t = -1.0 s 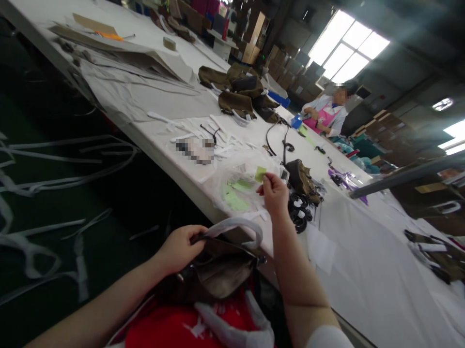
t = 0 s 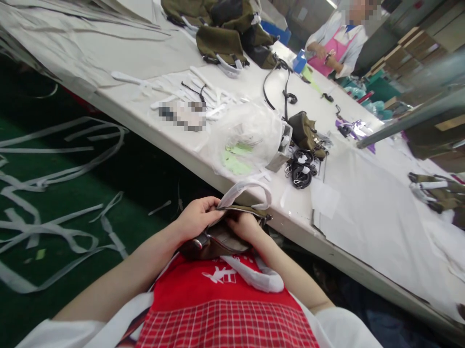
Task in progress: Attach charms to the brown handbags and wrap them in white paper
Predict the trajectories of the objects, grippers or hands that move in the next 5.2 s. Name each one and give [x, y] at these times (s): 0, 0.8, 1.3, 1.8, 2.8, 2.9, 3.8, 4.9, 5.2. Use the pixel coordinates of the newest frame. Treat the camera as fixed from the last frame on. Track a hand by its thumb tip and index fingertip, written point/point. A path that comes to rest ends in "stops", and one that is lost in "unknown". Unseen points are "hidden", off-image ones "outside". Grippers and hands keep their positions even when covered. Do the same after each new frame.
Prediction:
brown handbag with white-wrapped handles: [218, 235] [217, 236] [232, 235] [230, 233] [241, 227] [242, 226] [229, 234] [229, 232] [230, 229]
left hand: [228, 213]/[227, 210] [226, 213]/[225, 210] [223, 230]/[234, 226] [229, 226]/[229, 224] [252, 211]/[249, 214] [251, 212]/[249, 214] [244, 217]/[246, 224] [242, 213]/[244, 217] [235, 209]/[235, 214]
right hand: [229, 220]/[226, 215] [216, 228]/[215, 232] [214, 235]/[216, 240] [231, 223]/[235, 235] [288, 205]/[285, 202] [289, 204]/[286, 202] [276, 185]/[272, 187] [246, 210]/[242, 212] [250, 215]/[244, 219]

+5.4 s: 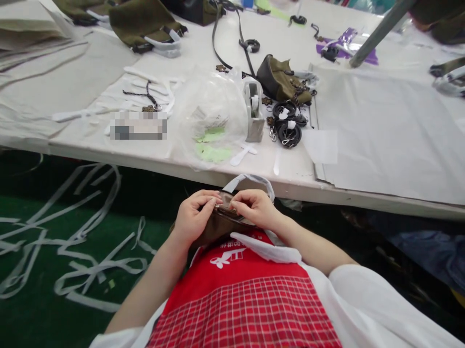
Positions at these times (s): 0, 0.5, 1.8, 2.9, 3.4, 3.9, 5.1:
brown handbag with white-wrapped handles: [220, 220] [219, 221] [219, 216] [217, 216] [219, 217] [214, 224] [261, 196]
left hand: [217, 199]/[222, 204] [214, 201]/[223, 205] [215, 199]/[216, 202] [206, 208]/[212, 204] [201, 209]/[201, 210] [204, 203]/[202, 207] [284, 153]/[276, 149]
right hand: [234, 204]/[233, 211] [232, 206]/[231, 213] [233, 202]/[232, 207] [219, 210]/[217, 213] [214, 208]/[208, 203] [211, 214]/[209, 218] [264, 212]/[246, 219]

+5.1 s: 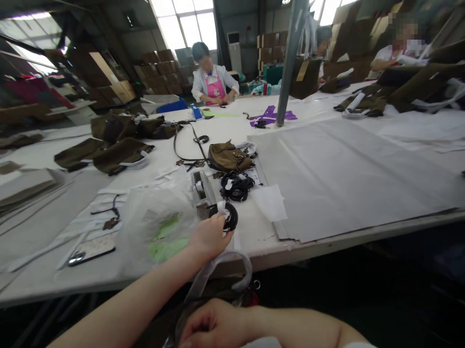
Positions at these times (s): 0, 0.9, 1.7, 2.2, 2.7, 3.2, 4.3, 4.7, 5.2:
brown handbag with white-wrapped handles: [196, 314] outside outside outside outside [157, 345] outside outside outside
coiled black strap: [225, 216] [217, 243] [214, 246] [195, 257] [187, 265] [179, 270] [165, 288] [163, 291] [145, 304]
left hand: [231, 229]/[225, 226] [225, 277]/[223, 281] [203, 273]/[202, 283] [162, 287]/[175, 285] [156, 297]/[173, 287] [151, 301]/[161, 302] [150, 312]/[155, 309] [150, 308]/[152, 309] [141, 339]/[147, 342]
right hand: outside outside outside [167, 297]/[171, 307] [171, 299]/[170, 312] [170, 299]/[171, 310] [159, 319]/[166, 310] outside outside

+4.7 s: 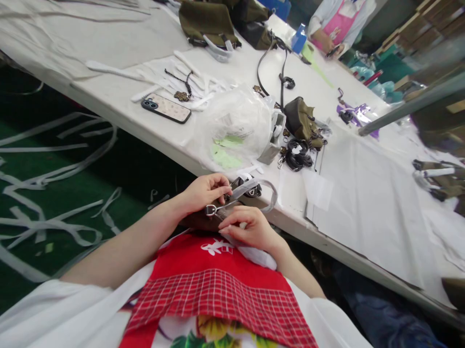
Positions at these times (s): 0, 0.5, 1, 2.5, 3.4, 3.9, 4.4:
brown handbag with white-wrapped handles: [213, 216] [215, 221] [220, 223] [223, 227] [226, 220] [215, 219] [214, 212]
coiled black strap: [247, 188] [244, 187] [245, 188] [245, 190] [271, 173] [234, 217] hidden
left hand: [234, 190]/[230, 191] [233, 204]/[230, 208] [232, 206]/[230, 213] [235, 216]/[230, 221] [221, 215]/[226, 196] [224, 199]/[220, 201] [220, 193]/[219, 195]
right hand: [223, 232]/[221, 230] [232, 213]/[227, 215] [235, 213]/[227, 213] [237, 218]/[235, 217] [256, 188]/[257, 181] [238, 232]/[235, 234] [232, 214]/[231, 203]

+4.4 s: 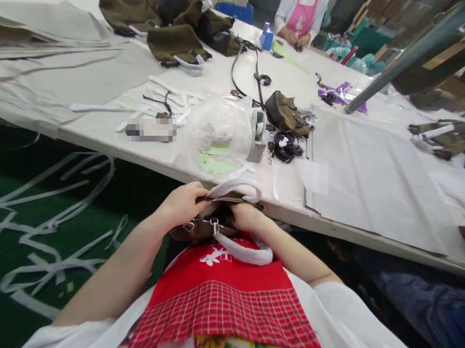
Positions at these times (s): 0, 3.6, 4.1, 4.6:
brown handbag with white-wrapped handles: [212, 219] [412, 143] stops
right hand: [230, 218]/[227, 207] [333, 138]/[329, 141] unknown

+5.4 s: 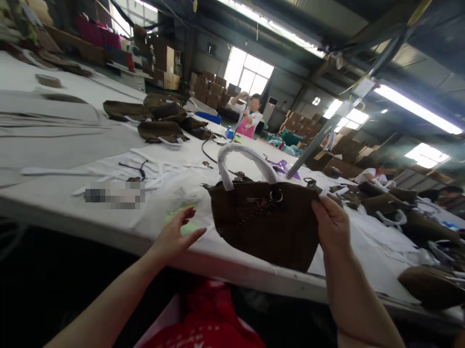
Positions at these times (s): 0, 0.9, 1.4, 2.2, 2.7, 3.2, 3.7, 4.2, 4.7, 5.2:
brown handbag with white-wrapped handles: [267, 220] [154, 304] [164, 270] [162, 269] [171, 268] [171, 268] [161, 268] stops
left hand: [204, 227]/[195, 211] [117, 315]/[114, 313] [158, 269]/[159, 261] [186, 273]/[187, 267] [207, 267]/[209, 263] [204, 270]/[205, 267] [197, 270]/[196, 266] [200, 277]/[198, 272] [204, 270]/[204, 273] [204, 277]/[202, 274]
right hand: [308, 203]/[302, 205] [193, 279]/[197, 282] [196, 277]/[193, 278] [253, 266]/[248, 256] [262, 260]/[258, 259] [256, 243]/[248, 234] [213, 269]/[210, 274] [211, 270]/[207, 274] stops

